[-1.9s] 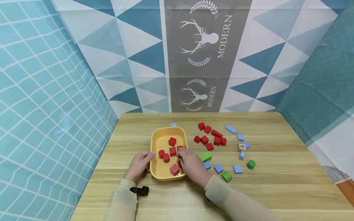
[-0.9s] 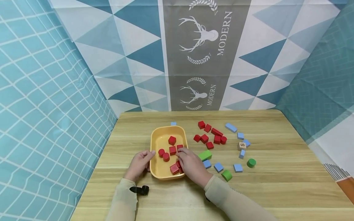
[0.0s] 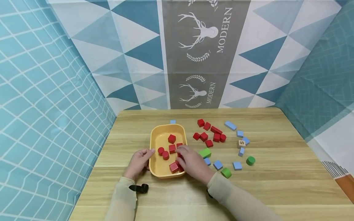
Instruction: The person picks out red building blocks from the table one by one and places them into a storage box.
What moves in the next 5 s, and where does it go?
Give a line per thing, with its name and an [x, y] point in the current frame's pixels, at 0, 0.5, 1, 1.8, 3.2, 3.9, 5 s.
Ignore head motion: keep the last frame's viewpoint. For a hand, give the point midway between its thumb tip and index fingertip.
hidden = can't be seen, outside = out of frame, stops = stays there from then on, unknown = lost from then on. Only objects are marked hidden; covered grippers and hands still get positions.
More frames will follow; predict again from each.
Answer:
red square block: [209, 144] [208, 143] [207, 142] [171, 158] [166, 169] stops
right hand: [173, 155] [203, 143] [204, 147] [168, 160] [161, 169] [183, 137] [197, 139]

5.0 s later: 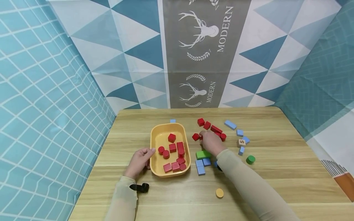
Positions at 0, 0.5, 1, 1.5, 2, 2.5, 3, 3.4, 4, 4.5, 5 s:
red cube: [201, 136] [172, 150] [172, 155] stops
right hand: [197, 138] [166, 150] [165, 157] [166, 158] [166, 158] [166, 157] [186, 133] [193, 139] [192, 144] stops

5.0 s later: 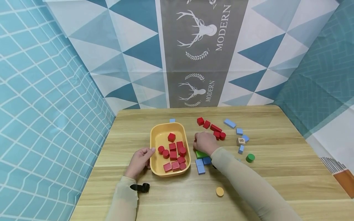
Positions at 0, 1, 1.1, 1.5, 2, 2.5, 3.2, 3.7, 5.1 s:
red cube: [217, 135] [217, 135] [217, 135] [217, 135] [217, 135] [217, 135] hidden hidden [174, 149]
right hand: [193, 143] [166, 156] [166, 155] [168, 151] [168, 152] [167, 151] [201, 130] [208, 133] [168, 150]

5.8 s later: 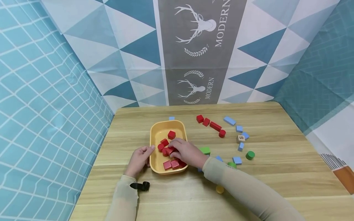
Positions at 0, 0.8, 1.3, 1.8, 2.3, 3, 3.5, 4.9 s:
right hand: [165, 153] [166, 155] [179, 139] [202, 133] [201, 140] [209, 133] [218, 127] [171, 144]

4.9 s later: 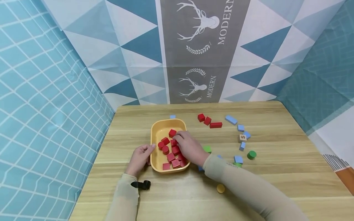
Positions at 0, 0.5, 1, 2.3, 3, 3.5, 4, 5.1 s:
long red block: [216, 125] [216, 125] [216, 125] hidden hidden [186, 128] [167, 153] [166, 157]
right hand: [172, 143] [171, 146] [171, 147] [204, 128] [210, 131] [178, 129] [163, 155] [163, 154]

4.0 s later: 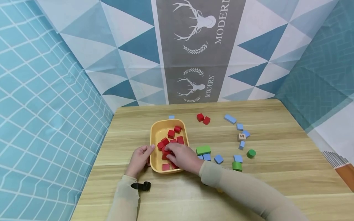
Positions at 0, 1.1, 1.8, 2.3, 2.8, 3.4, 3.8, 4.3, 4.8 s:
red cube: [207, 120] [207, 120] [207, 120] [205, 120] [204, 120] [205, 123] [194, 120] [170, 145] [170, 145]
right hand: [162, 155] [162, 155] [163, 153] [195, 117] [200, 120] [201, 127] [188, 124] [165, 149] [165, 149]

